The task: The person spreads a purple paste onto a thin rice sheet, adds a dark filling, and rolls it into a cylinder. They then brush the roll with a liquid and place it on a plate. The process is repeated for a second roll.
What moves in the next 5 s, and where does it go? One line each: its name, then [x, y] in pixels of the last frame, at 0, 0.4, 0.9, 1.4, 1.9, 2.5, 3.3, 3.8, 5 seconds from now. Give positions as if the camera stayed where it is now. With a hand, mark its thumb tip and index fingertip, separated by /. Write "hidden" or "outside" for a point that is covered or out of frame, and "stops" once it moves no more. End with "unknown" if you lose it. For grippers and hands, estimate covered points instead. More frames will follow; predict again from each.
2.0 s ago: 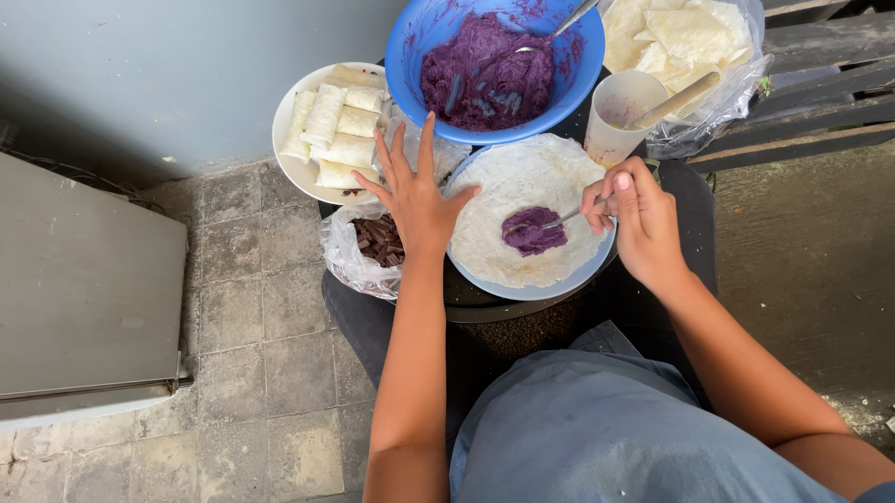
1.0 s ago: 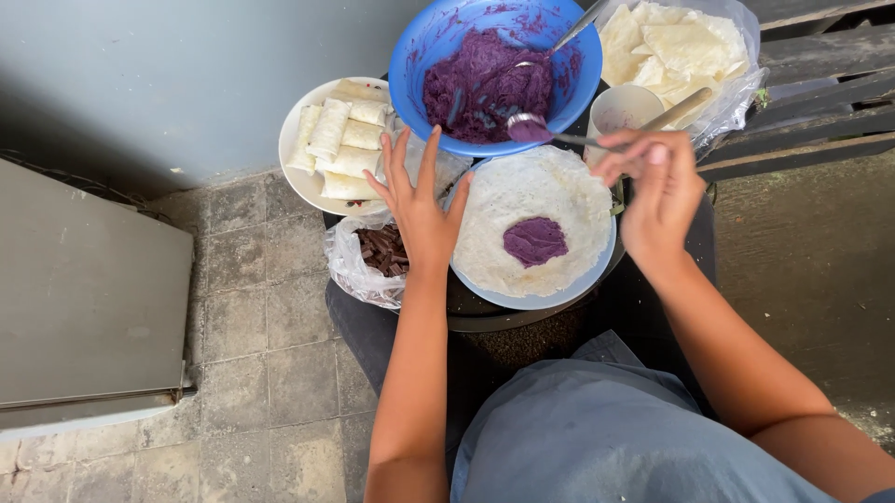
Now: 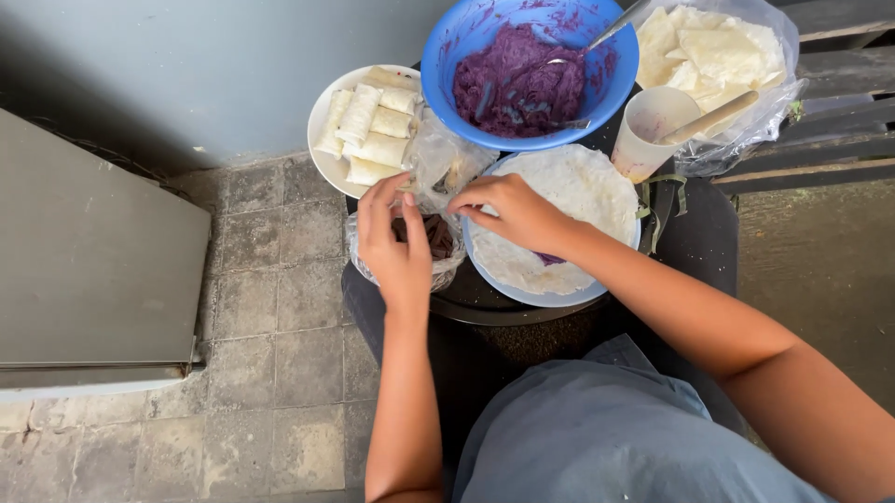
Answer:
small bunch of chocolate sticks: hidden hidden [436, 235] [471, 212] [550, 216] [572, 239] [559, 240] stops
left hand: [402, 195]/[405, 177] [377, 218]/[379, 193] [383, 222]/[397, 206] [463, 217]/[456, 196] [520, 218]/[527, 198] [552, 233]/[551, 213] [554, 246]/[557, 232] [561, 251]/[562, 230] [553, 242]/[559, 230]
right hand: [462, 209]/[449, 214] [427, 225]/[414, 217] [447, 240]/[434, 224] [471, 222]/[459, 211] [557, 226]/[546, 209] [575, 253]/[567, 236] [573, 235]/[564, 229] [576, 237]/[564, 231] [582, 236]/[573, 233]

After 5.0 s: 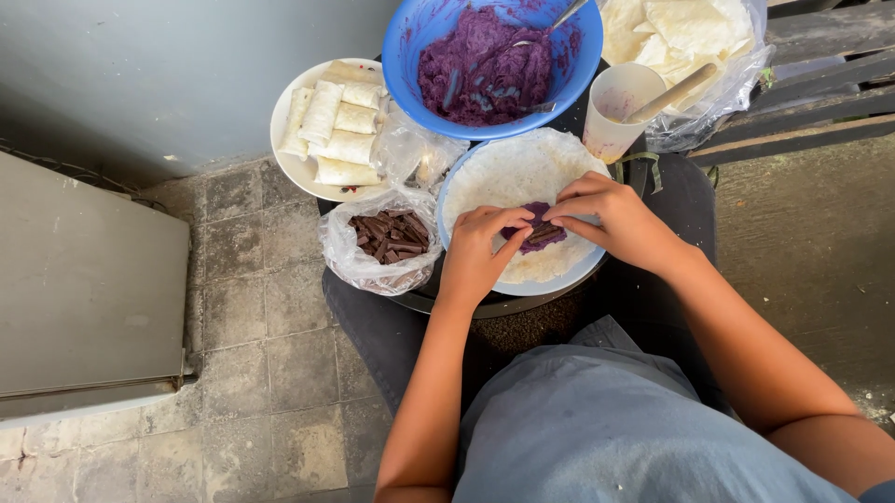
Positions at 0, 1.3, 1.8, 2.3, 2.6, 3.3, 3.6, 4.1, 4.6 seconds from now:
left hand: [527, 231]/[532, 218] [530, 247]/[540, 222] [519, 218]/[520, 204] [521, 222]/[523, 201] [516, 228]/[512, 197] [509, 208]/[502, 185] [502, 211]/[496, 190] [494, 237]/[496, 206] [477, 226]/[493, 218]
right hand: [556, 222]/[547, 219] [547, 249]/[536, 233] [539, 227]/[532, 217] [525, 198]/[515, 179] [530, 224]/[516, 198] [525, 234]/[512, 202] [511, 231]/[502, 218] [511, 225]/[498, 208] [513, 223]/[501, 206]

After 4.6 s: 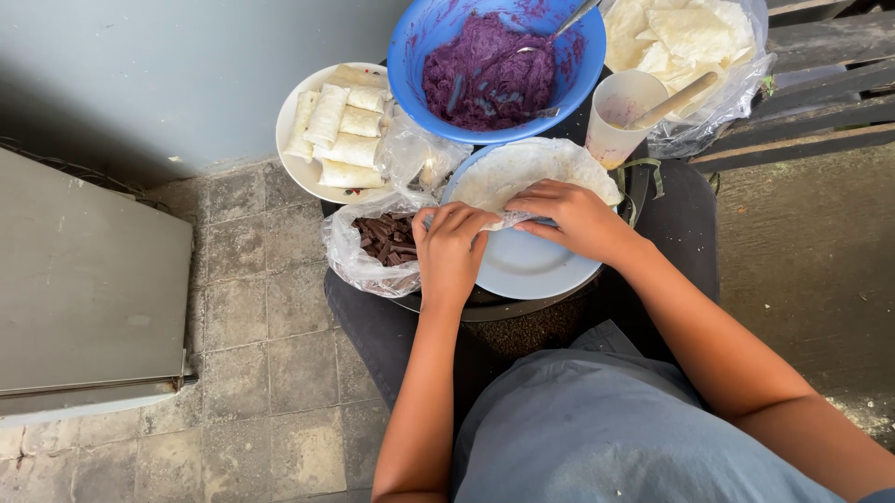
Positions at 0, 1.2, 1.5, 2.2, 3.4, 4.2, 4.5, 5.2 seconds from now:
left hand: [480, 228]/[497, 220] [511, 233]/[521, 231] [522, 237]/[529, 225] [524, 232]/[527, 205] [523, 241]/[514, 207] [523, 237]/[525, 207] [523, 234]/[512, 204] [515, 185]/[499, 175]
right hand: [516, 225]/[504, 208] [527, 231]/[532, 212] [530, 243]/[532, 213] [554, 237]/[568, 222] [545, 228]/[533, 217] [543, 240]/[525, 214] [545, 229]/[535, 208] [530, 197]/[525, 174]

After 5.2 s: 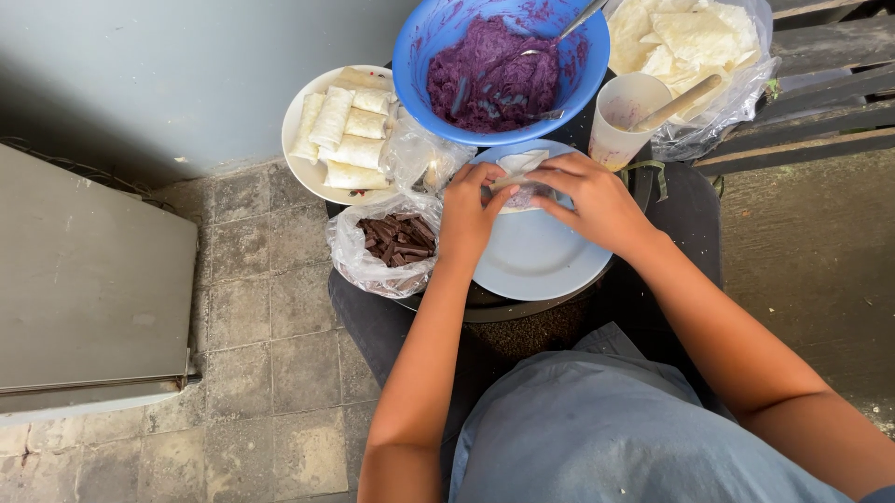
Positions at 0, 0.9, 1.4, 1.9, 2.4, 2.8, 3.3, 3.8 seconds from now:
thin white rice sheet: [520, 186] [529, 205] stops
wooden-handled pastry brush: [671, 108] [671, 108] [663, 109] [747, 128] [615, 171] [592, 172] [607, 161] [608, 178]
left hand: [518, 188]/[502, 178] [516, 228]/[524, 204] [516, 229]/[525, 203] [512, 229]/[525, 209] stops
right hand: [533, 199]/[528, 177] [635, 129]/[705, 92] [662, 108]/[657, 104] [816, 111]/[823, 117] [625, 152]/[634, 155] [594, 160]/[607, 162] [615, 148]/[620, 150] [613, 166]/[623, 170]

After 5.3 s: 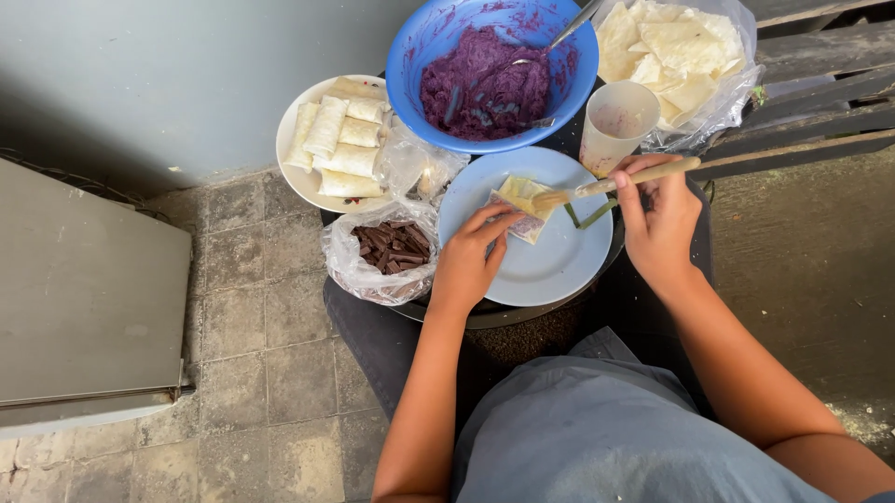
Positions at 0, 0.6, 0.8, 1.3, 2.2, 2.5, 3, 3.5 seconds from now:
wooden-handled pastry brush: [617, 182] [616, 175] [695, 171] [666, 129] [659, 117] stops
left hand: [501, 233]/[522, 217] [502, 234]/[522, 216] [501, 236]/[521, 215] [504, 234]/[521, 214] [490, 220]/[506, 207] [514, 238]/[515, 216] [494, 196]/[497, 190] [493, 216]/[507, 188]
right hand: [626, 168]/[633, 171] [623, 161]/[634, 168] [709, 158]/[720, 166] [666, 126]/[662, 120] [529, 237]/[525, 216] [537, 233]/[529, 217] [537, 187]/[532, 183] [532, 212]/[514, 187]

